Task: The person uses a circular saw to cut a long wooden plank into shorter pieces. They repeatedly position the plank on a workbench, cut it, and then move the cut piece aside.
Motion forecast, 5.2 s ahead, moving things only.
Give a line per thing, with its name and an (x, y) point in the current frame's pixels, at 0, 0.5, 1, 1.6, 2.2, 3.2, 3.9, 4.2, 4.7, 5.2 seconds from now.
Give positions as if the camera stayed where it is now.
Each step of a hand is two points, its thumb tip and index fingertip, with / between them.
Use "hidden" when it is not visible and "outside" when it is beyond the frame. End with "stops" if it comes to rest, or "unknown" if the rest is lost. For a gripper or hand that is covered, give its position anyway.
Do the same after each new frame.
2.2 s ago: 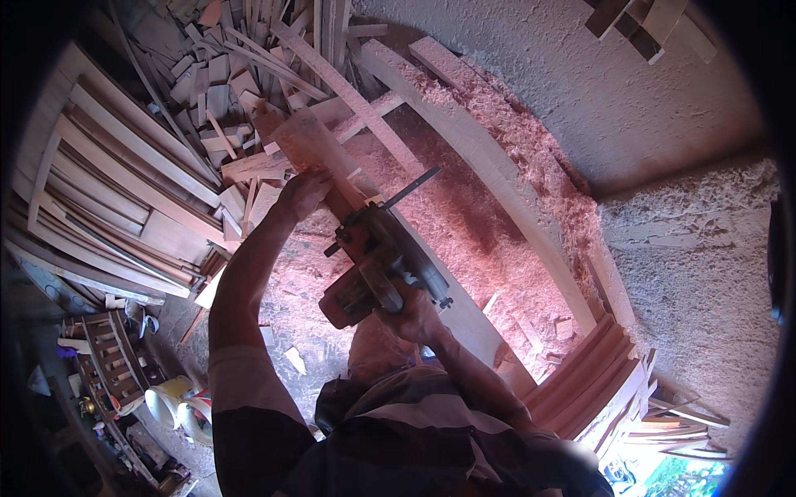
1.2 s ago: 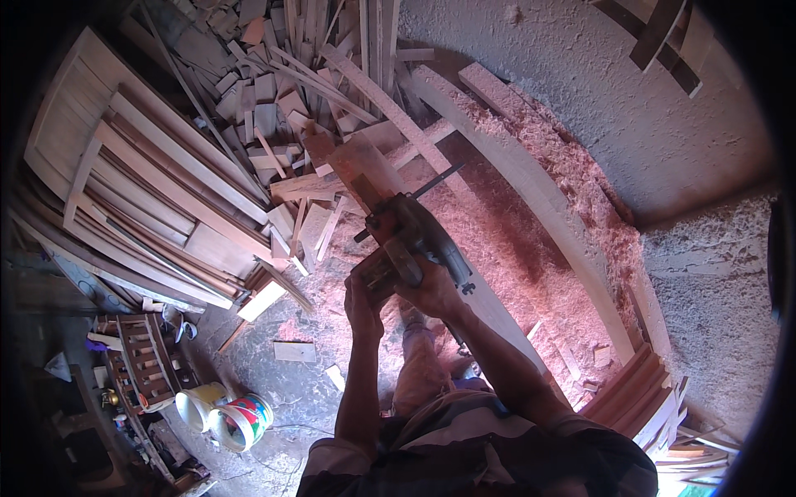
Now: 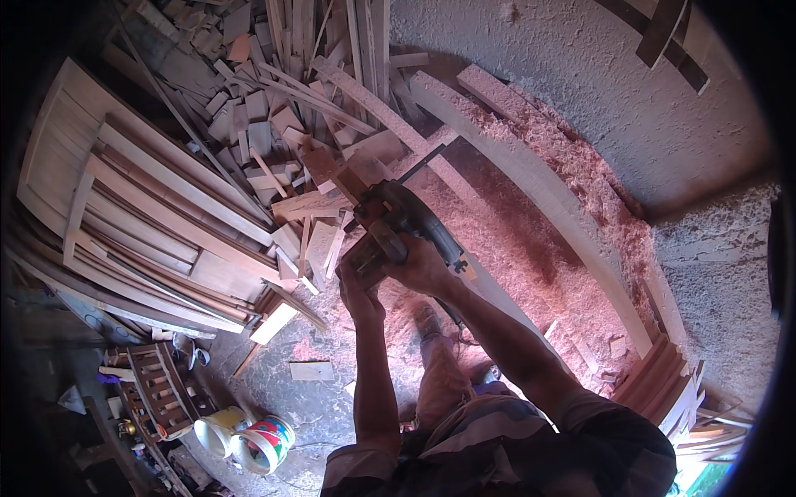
circular saw: (391, 231) (352, 188) (503, 254) (603, 398) (611, 399) (608, 395) (563, 401) (543, 404) (539, 391) (536, 384)
short pinkish wooden plank: (429, 248) (429, 248) (429, 248) (527, 339) (494, 333) (498, 324) (499, 314) (504, 318) (500, 311) (500, 309)
left hand: (340, 266)/(354, 251) (303, 226)/(313, 210) (384, 266)/(394, 257) (494, 317)/(481, 308) (452, 331)/(449, 304) (488, 302)/(454, 291) (450, 260)/(415, 244) (453, 307)/(467, 272) (463, 313)/(476, 282) (455, 296)/(473, 280)
right hand: (386, 266)/(392, 246) (350, 218)/(355, 197) (500, 303)/(510, 264) (602, 414)/(604, 395) (614, 419)/(617, 397) (612, 415)/(618, 382) (564, 441)/(572, 412) (546, 435)/(549, 408) (537, 426)/(542, 398) (536, 421)/(536, 396)

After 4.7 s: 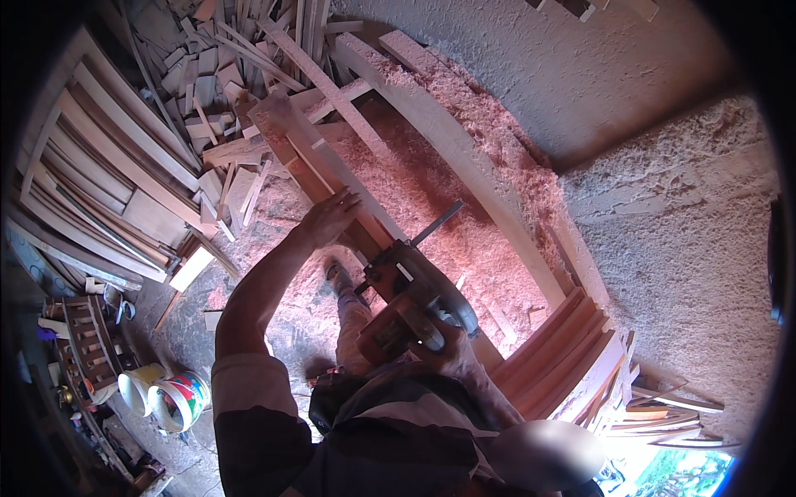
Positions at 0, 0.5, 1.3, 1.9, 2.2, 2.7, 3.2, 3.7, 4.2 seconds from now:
circular saw: (413, 306) (411, 299) (383, 271) (362, 256) (359, 243) (350, 231) (345, 220) (331, 205) (312, 196)
short pinkish wooden plank: (361, 205) (362, 205) (350, 197) (343, 192) (343, 183) (334, 178) (330, 166) (329, 162) (346, 191)
left hand: (348, 235)/(359, 203) (339, 217)/(357, 201) (322, 210)/(341, 182) (312, 188)/(329, 174) (306, 190)/(324, 165) (296, 187)/(318, 159) (286, 180)/(307, 147) (275, 171)/(294, 136) (255, 225)/(271, 227)
right hand: (414, 348)/(418, 315) (414, 344)/(413, 315) (387, 318)/(385, 289) (368, 299)/(367, 269) (359, 290)/(360, 268) (346, 277)/(345, 256) (332, 262)/(329, 228) (313, 244)/(314, 216) (300, 219)/(304, 202)

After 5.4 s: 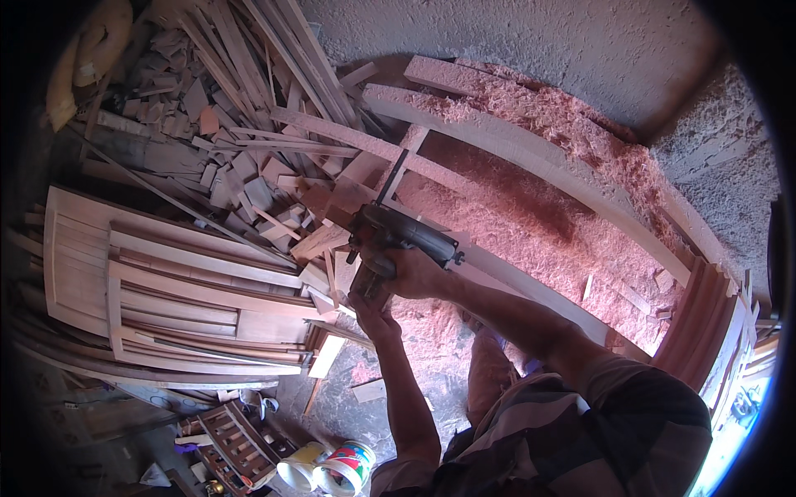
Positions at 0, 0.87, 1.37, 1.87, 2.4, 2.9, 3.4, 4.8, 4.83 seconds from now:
circular saw: (388, 248) (350, 195) (584, 318) (578, 428) (525, 477) (462, 470) (445, 443) (458, 446) (459, 447)
short pinkish wooden plank: (463, 258) (463, 258) (463, 258) (488, 283) (531, 314) (537, 337) (598, 460) (620, 462) (620, 462)
left hand: (348, 296)/(362, 279) (302, 268)/(307, 236) (444, 279)/(431, 251) (443, 282)/(456, 262) (490, 317)/(522, 298) (485, 332)/(518, 312) (594, 447)/(608, 437) (722, 356)/(720, 323) (723, 356)/(721, 331)
right hand: (388, 283)/(383, 263) (357, 251)/(349, 218) (567, 357)/(579, 329) (557, 456)/(575, 434) (523, 488)/(531, 482) (476, 468)/(473, 468) (448, 450)/(447, 449) (465, 449)/(460, 447) (466, 450)/(462, 448)

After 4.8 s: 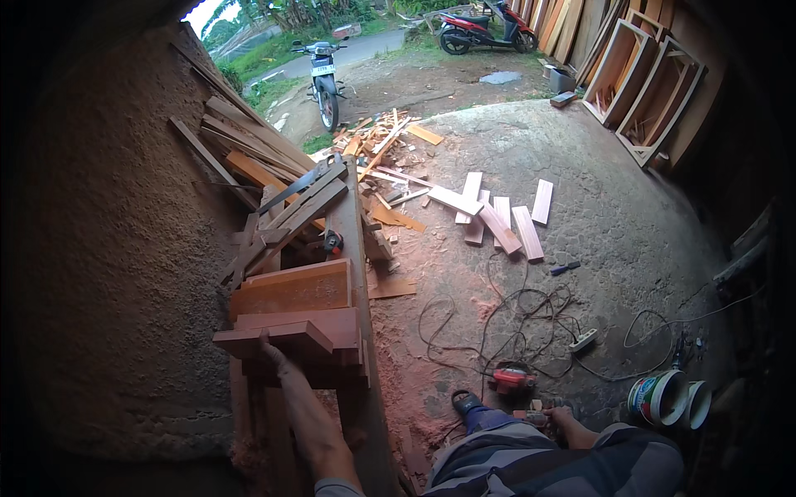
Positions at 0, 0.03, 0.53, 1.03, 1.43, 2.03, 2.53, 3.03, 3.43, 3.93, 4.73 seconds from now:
circular saw: (545, 417) (546, 415) (545, 364) (531, 349) (525, 373) (549, 355) (539, 379) (556, 374) (519, 395) outside (339, 496)
short orange-brown wooden plank: (274, 339) (271, 347) (333, 487) outside outside outside outside (327, 450) outside outside outside
left hand: (265, 333)/(260, 334) (260, 347)/(261, 335) (335, 490)/(321, 480) outside outside outside outside (341, 461)/(331, 460) outside outside outside
right hand: (544, 410)/(545, 414) (544, 407)/(545, 411) (536, 379)/(533, 375) (521, 369)/(522, 366) (518, 383)/(519, 382) (535, 370)/(544, 363) (527, 385)/(529, 384) (540, 382)/(543, 380) (518, 401)/(512, 389) outside/(401, 492) (347, 491)/(338, 491)

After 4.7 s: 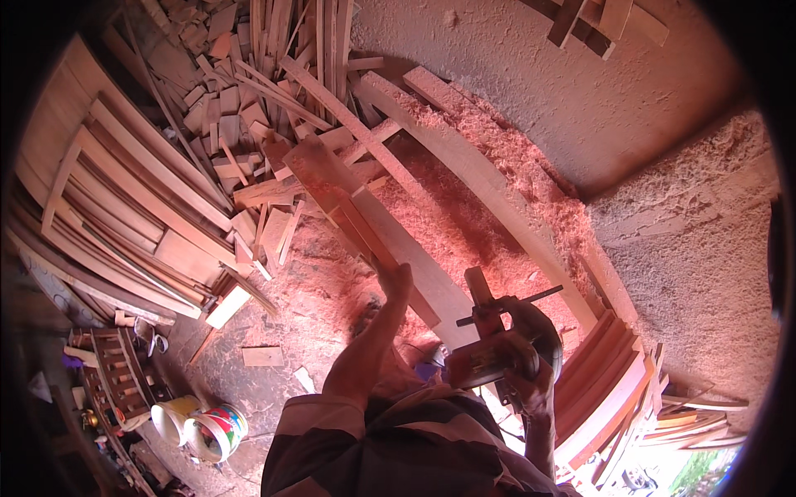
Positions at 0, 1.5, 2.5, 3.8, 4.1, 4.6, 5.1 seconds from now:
circular saw: (507, 345) (465, 354) (442, 329) (430, 317) (413, 299) (390, 271) (377, 255)
short orange-brown wooden plank: (388, 258) (400, 249) (393, 236) (389, 238) (380, 229) (373, 220) (373, 215)
left hand: (402, 264)/(369, 249) (376, 237)/(346, 212) (377, 273)/(393, 242) (364, 267)/(373, 235) (352, 251)/(359, 222) (331, 233)/(338, 205) (325, 215)/(332, 191)
right hand: (509, 372)/(510, 348) (469, 396)/(474, 369) (444, 371)/(447, 340) (432, 362)/(432, 344) (418, 344)/(415, 324) (390, 311)/(392, 295) (372, 294)/(376, 274)

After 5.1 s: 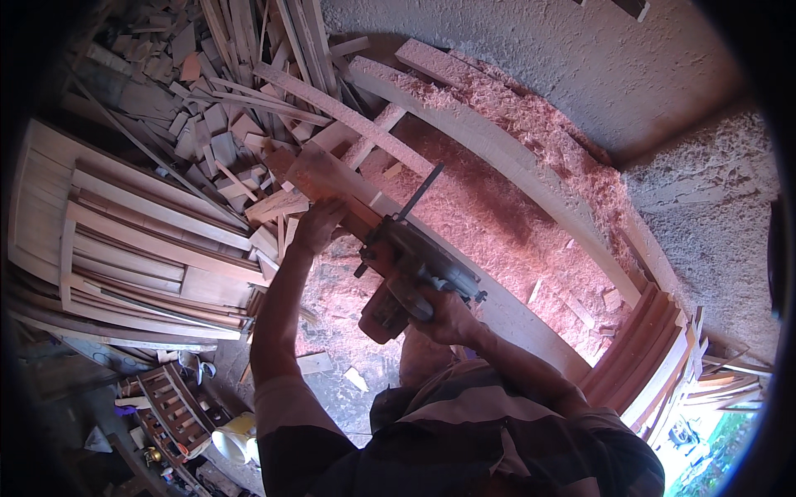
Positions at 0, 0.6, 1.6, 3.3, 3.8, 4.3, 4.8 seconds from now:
circular saw: (410, 276) (380, 248) (343, 221) (577, 351) stops
short orange-brown wooden plank: (396, 216) (412, 237) (412, 237) (446, 271) (438, 261) (423, 257) (430, 261)
left hand: (345, 230)/(346, 203) (334, 290)/(349, 278) (301, 261)/(314, 246) (445, 280)/(420, 264) (433, 284)/(431, 248) (435, 266)/(409, 266) (453, 269)/(413, 262)
right hand: (413, 320)/(413, 297) (378, 289)/(377, 261) (340, 252)/(343, 232) (578, 368)/(577, 343) (582, 370)/(583, 341) stops

